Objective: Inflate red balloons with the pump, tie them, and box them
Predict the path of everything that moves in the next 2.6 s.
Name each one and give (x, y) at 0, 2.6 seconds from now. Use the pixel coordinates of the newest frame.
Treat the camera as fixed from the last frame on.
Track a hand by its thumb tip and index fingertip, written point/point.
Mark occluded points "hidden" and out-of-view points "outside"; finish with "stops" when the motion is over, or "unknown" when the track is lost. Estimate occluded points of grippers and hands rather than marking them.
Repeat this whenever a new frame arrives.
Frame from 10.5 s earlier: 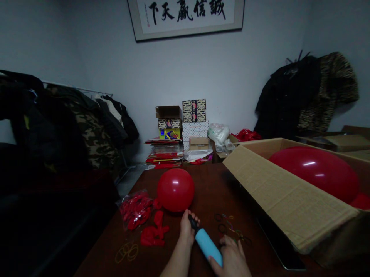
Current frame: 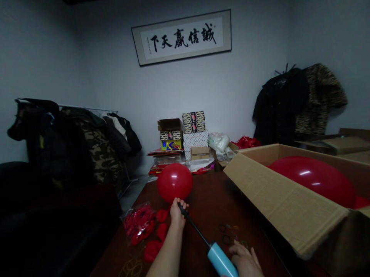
light blue hand pump: (220, 259) (215, 272)
left hand: (178, 197)/(179, 202) (186, 207)/(185, 213)
right hand: outside/(230, 267) outside/(220, 274)

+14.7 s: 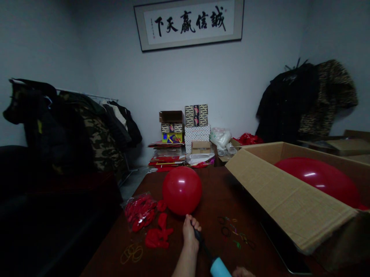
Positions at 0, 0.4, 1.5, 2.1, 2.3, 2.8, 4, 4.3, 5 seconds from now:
inflated red balloon: (182, 190) (186, 189) (182, 177) (170, 168) (181, 167) (194, 169) (194, 184) (197, 184) (193, 197)
light blue hand pump: (219, 268) (211, 255) (206, 240) (207, 241) (211, 242) stops
left hand: (189, 212)/(191, 220) (190, 210)/(192, 219) (183, 198)/(184, 203) (173, 193)/(178, 199) (172, 192)/(177, 200) (179, 191)/(181, 195) (180, 191)/(183, 195) (182, 195)/(185, 196) (184, 199)/(188, 197)

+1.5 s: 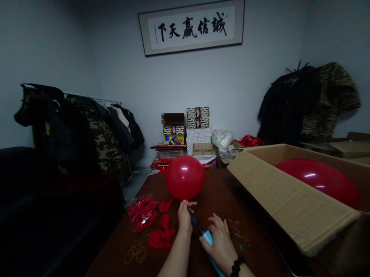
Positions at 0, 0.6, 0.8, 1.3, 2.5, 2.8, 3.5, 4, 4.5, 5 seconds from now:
inflated red balloon: (185, 178) (173, 169) (184, 168) (197, 170) (198, 185) (201, 184) (196, 197) (186, 183) (190, 192) (190, 194)
left hand: (186, 199)/(187, 203) (177, 193)/(181, 199) (175, 193)/(180, 201) (182, 192)/(184, 195) (184, 191)/(187, 195) (186, 195)/(189, 196) (188, 199)/(191, 198) (191, 201)/(192, 203) (197, 209)/(198, 210) (197, 209)/(198, 211)
right hand: (204, 239)/(207, 236) (205, 225)/(211, 223) (203, 216)/(204, 203) (184, 191)/(178, 186) (190, 193)/(184, 191) (191, 196)/(186, 193) (192, 200)/(186, 194) (227, 209)/(225, 204) (239, 220)/(241, 220) (246, 219)/(247, 219)

